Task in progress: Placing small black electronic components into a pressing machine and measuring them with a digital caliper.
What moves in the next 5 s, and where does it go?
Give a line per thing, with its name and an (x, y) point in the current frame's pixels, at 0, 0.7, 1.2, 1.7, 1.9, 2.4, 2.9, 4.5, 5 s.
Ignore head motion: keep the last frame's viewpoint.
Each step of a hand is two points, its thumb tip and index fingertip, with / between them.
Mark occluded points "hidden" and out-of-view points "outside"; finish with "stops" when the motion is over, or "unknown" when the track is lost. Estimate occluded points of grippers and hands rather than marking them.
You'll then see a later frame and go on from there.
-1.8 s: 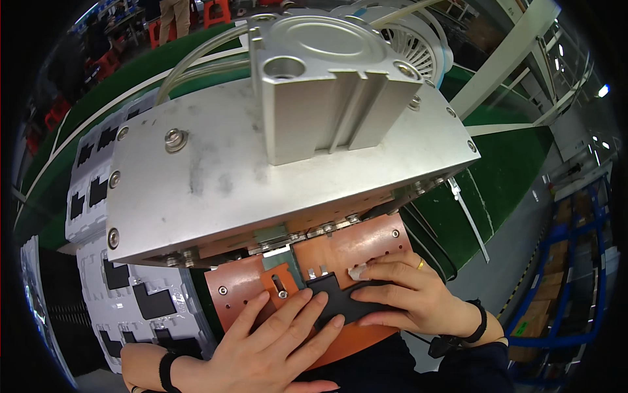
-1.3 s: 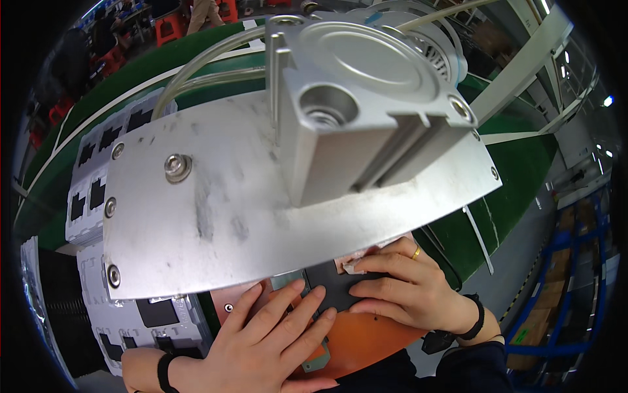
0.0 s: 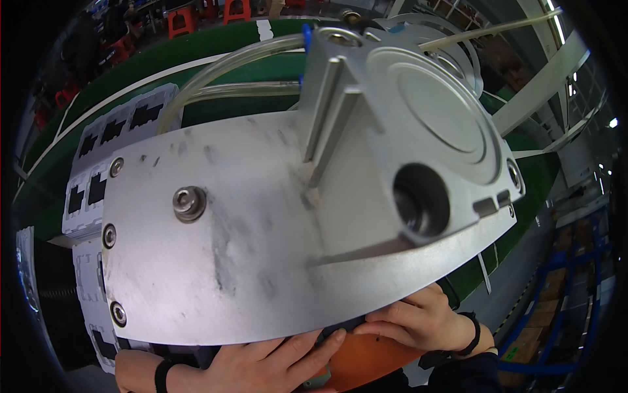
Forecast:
black L-shaped battery cell: (343, 325) (358, 339) (97, 270) (96, 268) (94, 271) (88, 280) stops
black L-shaped battery cell: (153, 314) (153, 314) (153, 314) (153, 314) (153, 314) (162, 321) (166, 313) (383, 329) (351, 333)
left hand: (323, 389)/(336, 335) (314, 376)/(317, 339) (89, 270)/(82, 249) (107, 282)/(90, 259) (125, 302)/(104, 271) (166, 333)/(162, 310) (165, 327)/(159, 294) (346, 353)/(372, 315) (337, 391)/(344, 344)
right hand: (360, 331)/(374, 317) (368, 337)/(387, 325) (376, 342)/(388, 311) (371, 335)/(382, 323) (367, 337)/(378, 327) (357, 349)/(368, 339) (356, 364)/(364, 352) (380, 347)/(390, 319) (350, 319)/(338, 308)

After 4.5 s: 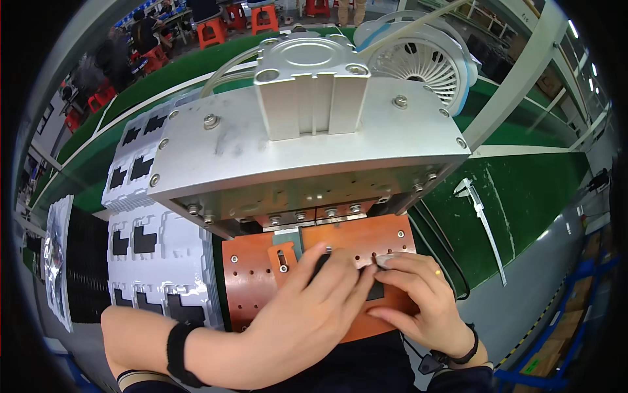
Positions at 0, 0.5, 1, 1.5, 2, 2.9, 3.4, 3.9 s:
black L-shaped battery cell: (371, 287) (339, 287) (341, 288) (342, 287) (344, 285) (342, 284) (348, 285) (338, 261)
left hand: (336, 312)/(363, 274) (326, 356)/(335, 302) (325, 360)/(343, 307) (325, 356)/(336, 307) (326, 355)/(331, 307) (321, 353)/(331, 307) (324, 360)/(331, 306) (325, 353)/(330, 289)
right hand: (372, 313)/(381, 280) (343, 277)/(330, 261) (349, 274)/(331, 255) (351, 284)/(342, 267) (361, 268)/(340, 253) (355, 269)/(341, 258) (360, 309)/(361, 281) (353, 287)/(352, 264)

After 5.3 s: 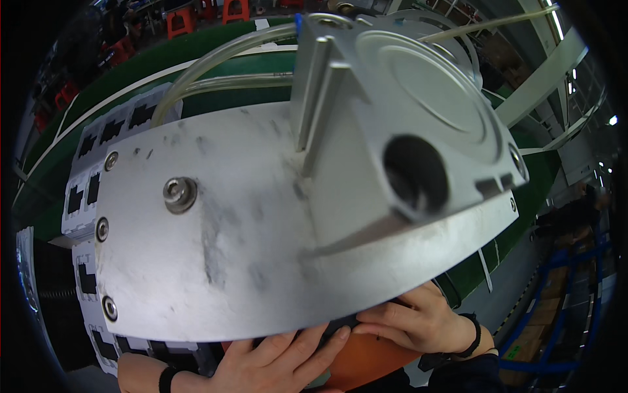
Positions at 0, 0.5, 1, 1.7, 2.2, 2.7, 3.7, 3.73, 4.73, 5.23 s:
black L-shaped battery cell: (341, 323) (342, 305) (351, 365) (148, 279) stops
black L-shaped battery cell: (112, 280) (112, 280) (112, 280) (119, 278) (123, 276) (149, 321) (359, 334) (358, 333) (351, 326) (347, 326)
right hand: (361, 332)/(367, 314) (361, 323)/(372, 312) (362, 362)/(395, 363) (383, 331)/(390, 319) (383, 330)/(388, 324) (380, 331)/(385, 326) (379, 343)/(388, 323) (378, 342)/(386, 323) (365, 319)/(359, 308) (357, 314)/(343, 300)

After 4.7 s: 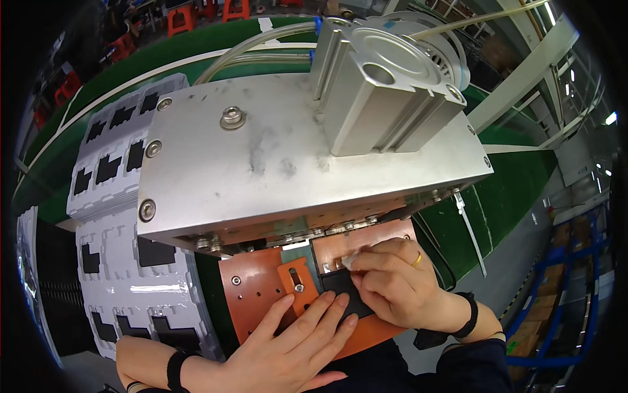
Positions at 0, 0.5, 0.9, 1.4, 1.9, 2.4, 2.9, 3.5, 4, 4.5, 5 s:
black L-shaped battery cell: (348, 295) (344, 295) (343, 294) (337, 267) (343, 277) (343, 286) (333, 264) (236, 325) (115, 258) stops
black L-shaped battery cell: (132, 328) (132, 328) (132, 328) (132, 328) (132, 328) (132, 328) (132, 328) (132, 328) (132, 328) (144, 335) (213, 334)
left hand: (343, 377)/(347, 321) (343, 375)/(343, 321) (340, 379)/(338, 324) (330, 363)/(324, 297) (336, 363)/(334, 303) (331, 360)/(337, 298) (320, 345)/(330, 292) (229, 343)/(219, 311) (106, 264)/(101, 260) (149, 316)/(140, 319) (329, 351)/(286, 344)
right hand: (361, 285)/(355, 271) (353, 281)/(341, 265) (361, 289)/(353, 262) (359, 291)/(358, 268) (358, 296)/(365, 274) (358, 298)/(371, 279) (359, 287)/(370, 271) (355, 335)/(375, 303) (370, 302)/(383, 281) (370, 304)/(379, 289) (321, 370)/(317, 335)

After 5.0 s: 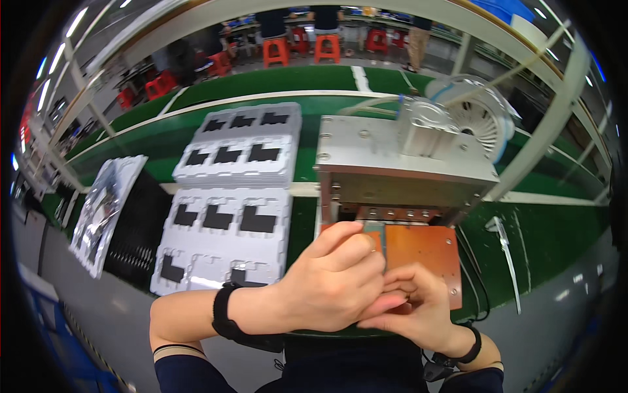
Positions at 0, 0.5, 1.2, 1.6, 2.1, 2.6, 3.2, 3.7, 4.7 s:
black L-shaped battery cell: (290, 285) (409, 270) (400, 275) (402, 275) (398, 277) (394, 275) (398, 273) (402, 272) (404, 270)
left hand: (383, 295)/(355, 282) (380, 329)/(398, 289) (381, 343)/(392, 294) (382, 342)/(394, 294) (374, 343)/(392, 295) (374, 341)/(390, 297) (374, 339)/(393, 294) (375, 339)/(393, 293) unknown
right hand: (370, 318)/(377, 284) (424, 277)/(421, 262) (406, 271)/(399, 252) (407, 274)/(406, 262) (414, 278)/(421, 270) (403, 285)/(404, 260) (398, 283)/(401, 250) (402, 273)/(416, 243) (410, 277)/(405, 264)

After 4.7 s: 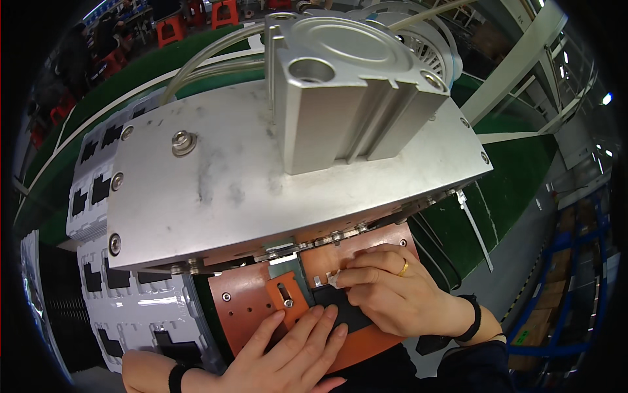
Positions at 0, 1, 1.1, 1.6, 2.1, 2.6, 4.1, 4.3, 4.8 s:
black L-shaped battery cell: (343, 307) (327, 274) (327, 270) (336, 281) (342, 289) (341, 261) (142, 341) stops
black L-shaped battery cell: (177, 349) (177, 349) (177, 349) (177, 349) (177, 349) (177, 349) (202, 336) (203, 350) (321, 313)
right hand: (356, 305)/(344, 294) (356, 306)/(352, 283) (353, 299)/(350, 277) (352, 303)/(354, 282) (352, 303)/(355, 284) (355, 304)/(362, 287) (365, 320)/(372, 290) (333, 372)/(316, 320) (343, 339)/(333, 313)

